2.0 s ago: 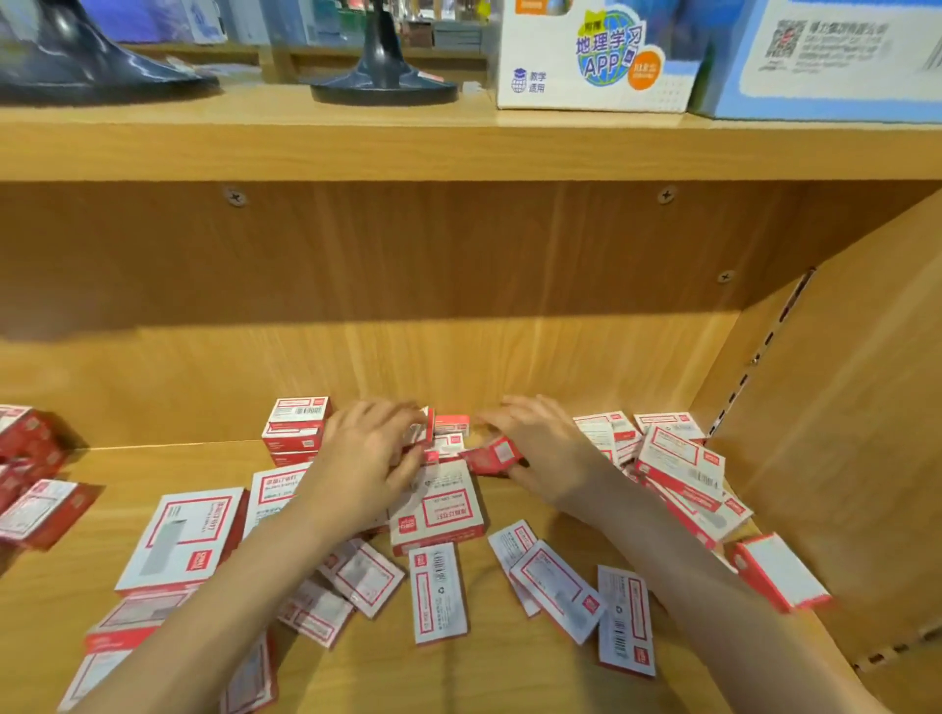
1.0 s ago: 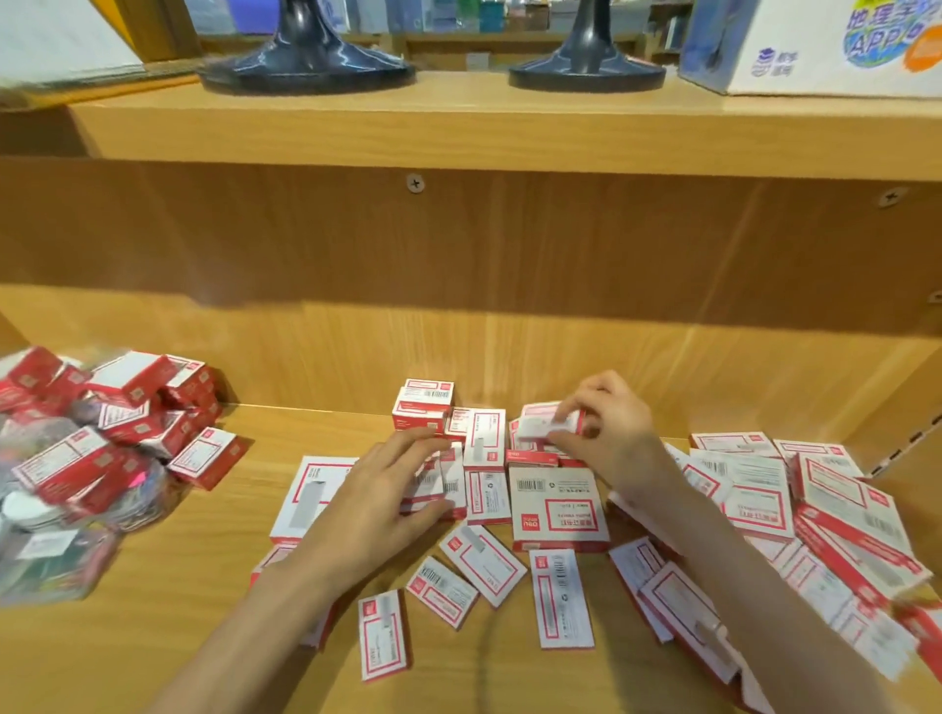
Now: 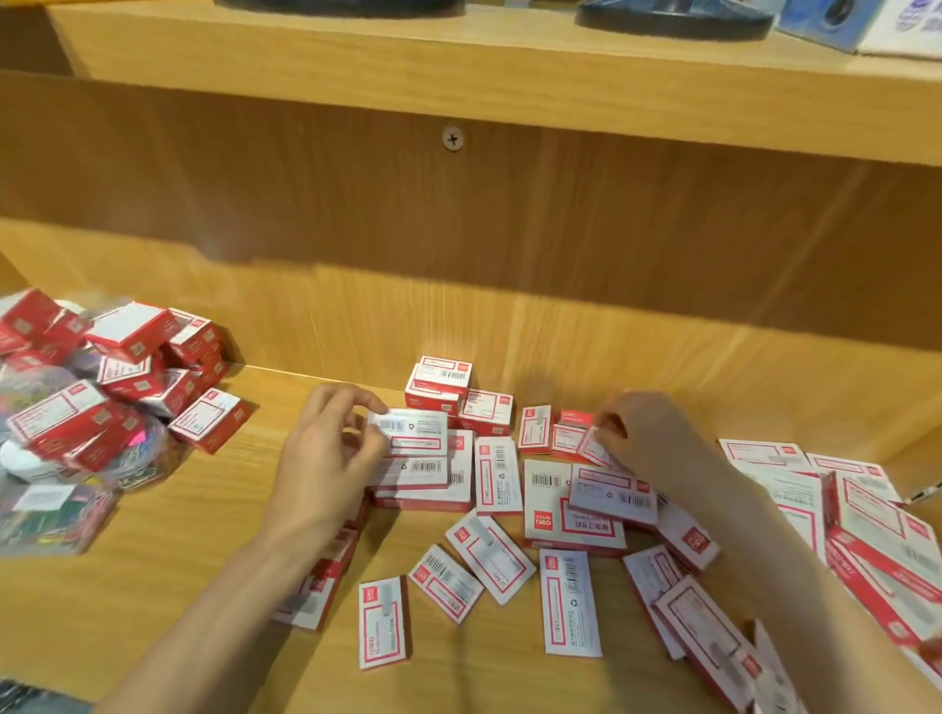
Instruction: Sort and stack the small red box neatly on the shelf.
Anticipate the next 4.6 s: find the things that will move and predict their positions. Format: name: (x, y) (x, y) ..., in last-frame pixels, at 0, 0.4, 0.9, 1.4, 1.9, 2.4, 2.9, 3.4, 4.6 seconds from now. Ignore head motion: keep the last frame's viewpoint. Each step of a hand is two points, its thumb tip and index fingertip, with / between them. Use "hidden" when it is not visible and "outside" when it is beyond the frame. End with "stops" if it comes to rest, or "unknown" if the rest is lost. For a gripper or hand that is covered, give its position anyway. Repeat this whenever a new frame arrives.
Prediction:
small red cube box: (487, 411) (479, 416) (465, 371) (251, 375) stops
stack of small red cube boxes: (439, 387) (439, 387) (439, 387) (439, 387) (439, 387) (439, 387) (434, 392) (331, 399) (178, 403)
left hand: (375, 425)/(385, 413) (405, 467)/(410, 424) (357, 438)/(373, 412) (213, 475)/(236, 447) (335, 418)/(359, 393) (396, 454)/(417, 425) (394, 407)/(426, 366) (293, 409)/(304, 372) (154, 476)/(158, 422)
right hand: (589, 415)/(591, 420) (472, 416)/(476, 394) (451, 391)/(467, 359) (247, 393)/(241, 376) (442, 386)/(430, 356) (528, 435)/(528, 415) (431, 411)/(447, 375) (329, 419)/(348, 384) (226, 381)/(210, 371)

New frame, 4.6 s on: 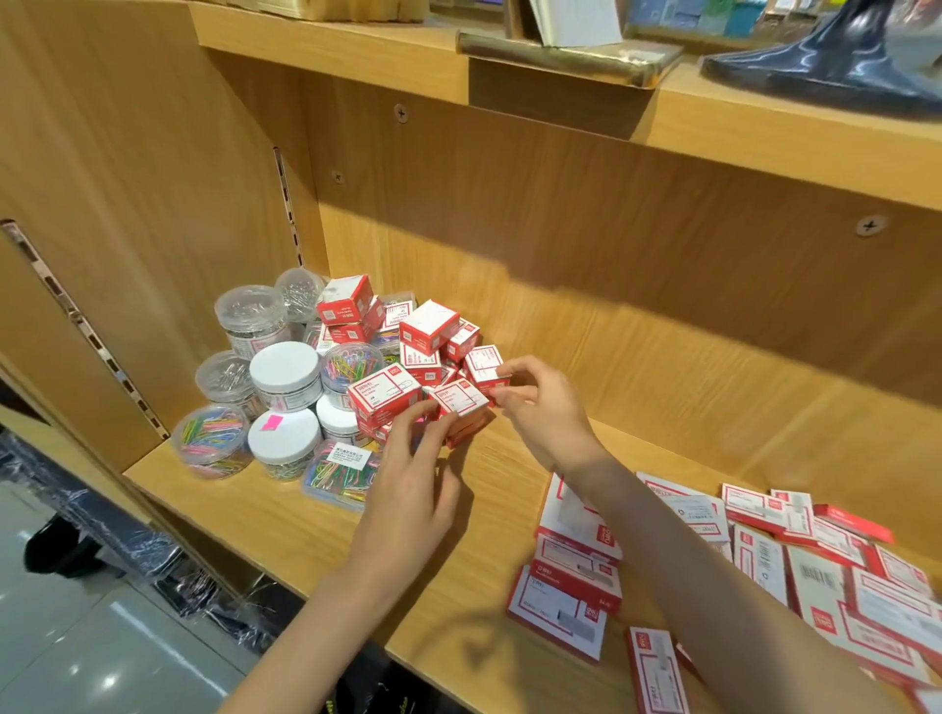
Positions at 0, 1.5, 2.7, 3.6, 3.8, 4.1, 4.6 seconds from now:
large greyish staple box: (844, 619) (844, 619) (900, 629) (905, 652) stops
large box with staple picture: (580, 518) (580, 518) (580, 518) (580, 518) (580, 518) (592, 500) (585, 504)
flat staple box with barcode: hidden outside (893, 596) (903, 647) (896, 641) (769, 560) (780, 554)
left hand: (447, 463)/(455, 414) (892, 660)/(868, 580) (924, 640)/(919, 588) (912, 671)/(863, 547) (735, 575)/(691, 506) (668, 568)/(647, 493) (575, 529)/(591, 483)
right hand: (495, 388)/(492, 377) outside outside outside (839, 664)/(819, 541) (747, 579)/(731, 499) (688, 563)/(686, 485)

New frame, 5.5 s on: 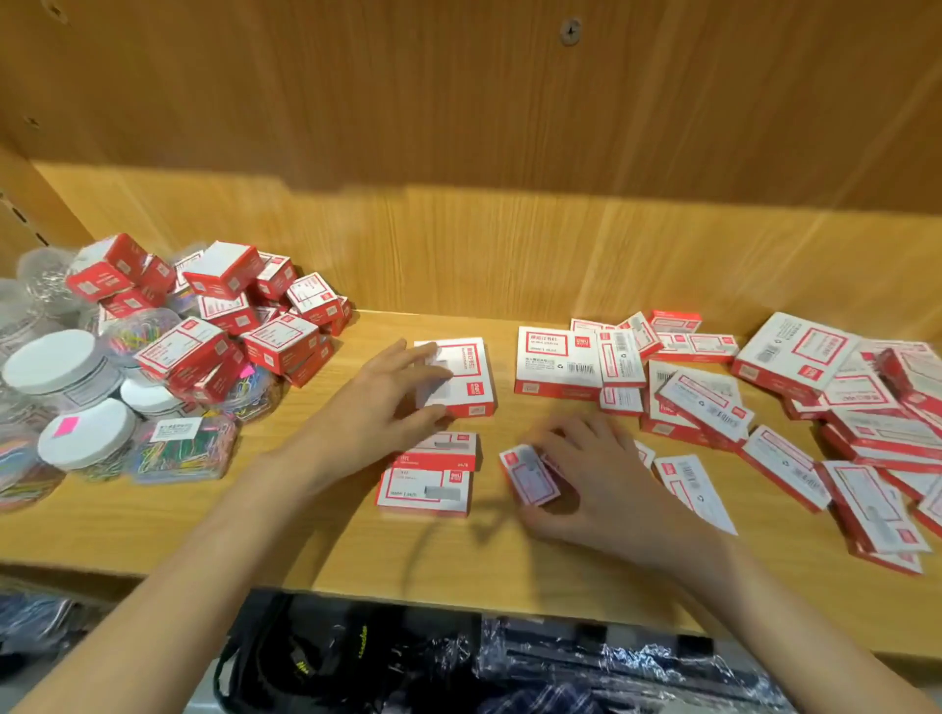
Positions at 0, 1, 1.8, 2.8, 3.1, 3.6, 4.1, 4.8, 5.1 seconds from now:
small red box with white face: outside outside outside (720, 340) (398, 331) (306, 392) stops
large red and white staple box: (795, 355) (795, 355) (795, 355) (795, 355) (795, 355) (795, 355) (795, 355) (813, 352) (851, 362)
bunch of medium red staple boxes: outside outside outside outside outside outside outside (931, 383) (932, 389)
left hand: (460, 412)/(457, 360) (554, 453)/(569, 435) (869, 454)/(863, 401) (583, 408)/(572, 385) (317, 479)/(319, 453) (296, 469)/(323, 450) (615, 404)/(623, 395) (873, 420)/(842, 324) (903, 385)/(865, 309)
right hand: (519, 505)/(515, 445) (759, 479)/(774, 448) outside (706, 380)/(733, 319) (388, 354)/(423, 330) (377, 373)/(380, 362) (856, 404)/(847, 399) (924, 447)/(930, 360) (935, 404)/outside

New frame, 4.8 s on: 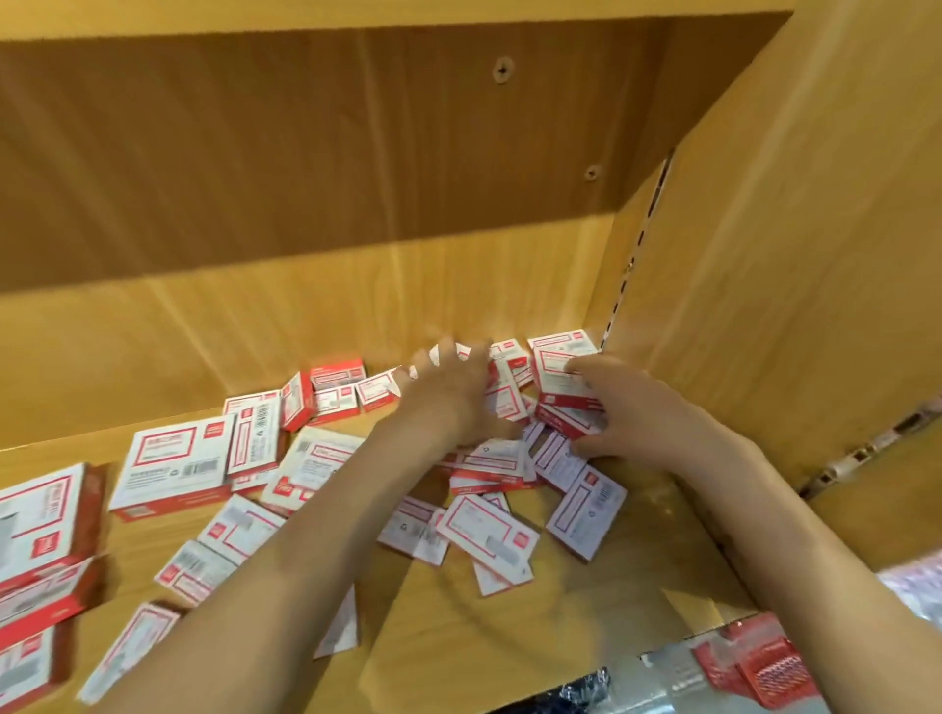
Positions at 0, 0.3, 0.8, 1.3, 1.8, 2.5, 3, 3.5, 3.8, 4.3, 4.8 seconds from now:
large red and white staple box: (474, 371) (488, 379) (408, 336) (343, 401) (301, 396) stops
bunch of medium red staple boxes: (567, 377) (571, 382) (593, 321) (432, 411) stops
small stack of flat staple boxes: hidden hidden (557, 354) (557, 354) (557, 354) (557, 354) (546, 367) (509, 369) (522, 364) (545, 361) (543, 335)
pair of flat staple boxes: (586, 511) (586, 511) (586, 511) (586, 510) (587, 509) (585, 530) stops
left hand: (522, 429)/(491, 337) (519, 396)/(486, 325) (422, 359)/(412, 284) (342, 433)/(366, 362) (471, 553)/(483, 477) (448, 529)/(447, 485) (451, 490)/(446, 417) (450, 484)/(417, 434) (414, 458)/(402, 426) (405, 404)/(416, 392) (478, 380)/(484, 374)
right hand: (560, 446)/(559, 356) (561, 401)/(574, 345) (610, 346)/(617, 316) (456, 429)/(440, 373) (544, 540)/(550, 466) (501, 395)/(481, 345) (511, 394)/(515, 369) (492, 398)/(507, 362) (516, 383)/(515, 351) (544, 385)/(535, 378) (537, 351)/(539, 322)

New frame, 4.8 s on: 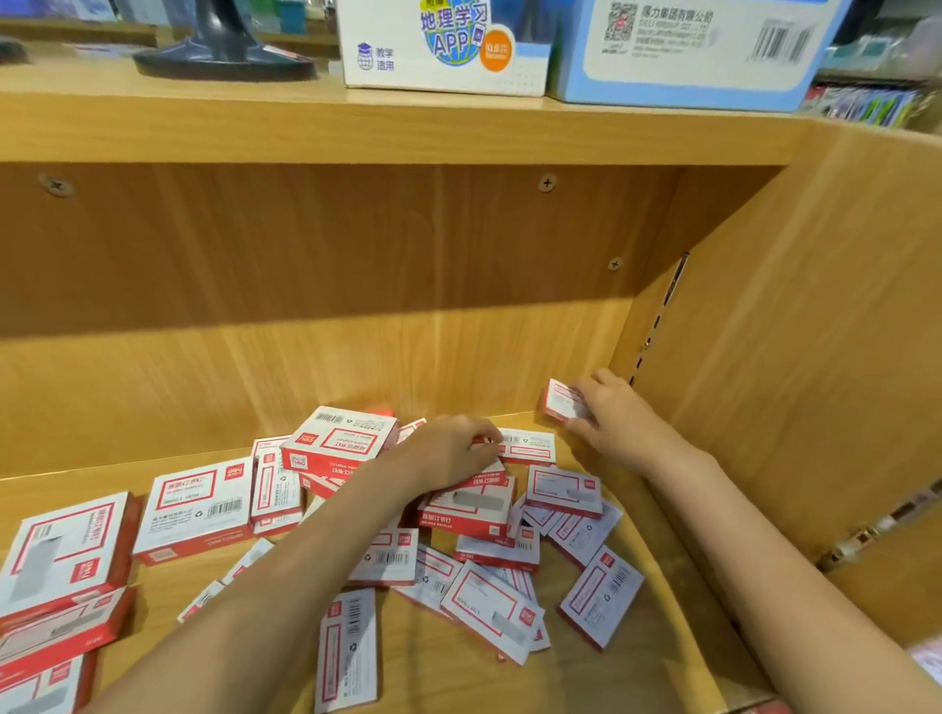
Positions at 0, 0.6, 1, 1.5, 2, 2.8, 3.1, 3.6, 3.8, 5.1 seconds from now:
large red and white staple box: (340, 442) (340, 442) (340, 442) (340, 442) (340, 442) (340, 442) (340, 442) (340, 442) (340, 442) (327, 428)
small stack of flat staple boxes: (564, 400) (538, 423) (561, 479) (563, 442) (576, 417) (575, 407) stops
left hand: (502, 439)/(506, 433) (495, 448)/(499, 442) (509, 451)/(514, 429) (538, 456)/(540, 419) (565, 422)/(554, 407) (556, 441)/(561, 411) (530, 431)/(542, 412) (442, 525)/(449, 459) (408, 539)/(414, 508) (332, 442)/(317, 392)
right hand: (557, 415)/(558, 388) (541, 439)/(537, 405) (568, 516)/(575, 473) (576, 449)/(573, 414) (613, 443)/(601, 411) (585, 444)/(584, 395) (597, 453)/(583, 400) (516, 567)/(496, 454) (491, 587)/(470, 472) (457, 529)/(448, 435)

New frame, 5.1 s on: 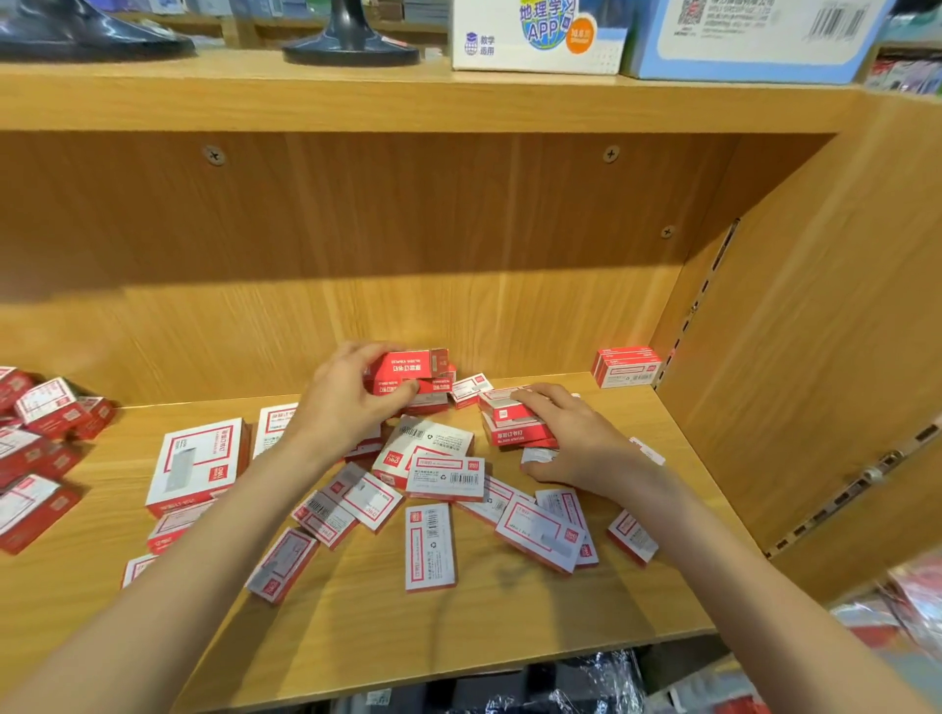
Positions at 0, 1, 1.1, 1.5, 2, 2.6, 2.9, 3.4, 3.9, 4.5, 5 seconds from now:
large red and white staple box: (408, 369) (337, 386) stops
bunch of medium red staple boxes: (514, 415) (526, 395) stops
large greyish staple box: (421, 450) (416, 447) (426, 437) (423, 433) stops
pair of flat staple boxes: (634, 534) (634, 534) (634, 534) (641, 526) (666, 470) (650, 458) (649, 449) (628, 397) (623, 384) (630, 390) (641, 387)
flat white and red staple box: hidden (580, 420) (580, 420) (580, 420) (595, 425) (590, 429) (613, 409) (623, 384) (622, 368) (633, 371) (639, 370)
left hand: (415, 379)/(401, 338) (358, 434)/(335, 378) (356, 434)/(337, 383) (498, 420)/(511, 397) (594, 447)/(603, 415) (577, 421)/(608, 416) (610, 405)/(611, 398) (611, 391)/(618, 394) (603, 374)/(607, 364) (607, 387)/(604, 376) (616, 388)/(602, 364)
right hand: (516, 462)/(508, 383) (418, 478)/(421, 413) (427, 467)/(432, 404) (634, 493)/(627, 453) (647, 493)/(667, 458) (627, 463)/(650, 432) (617, 448)/(652, 424) (597, 416)/(638, 369) (605, 420)/(638, 397) (630, 436)/(645, 392) (652, 450)/(651, 400)

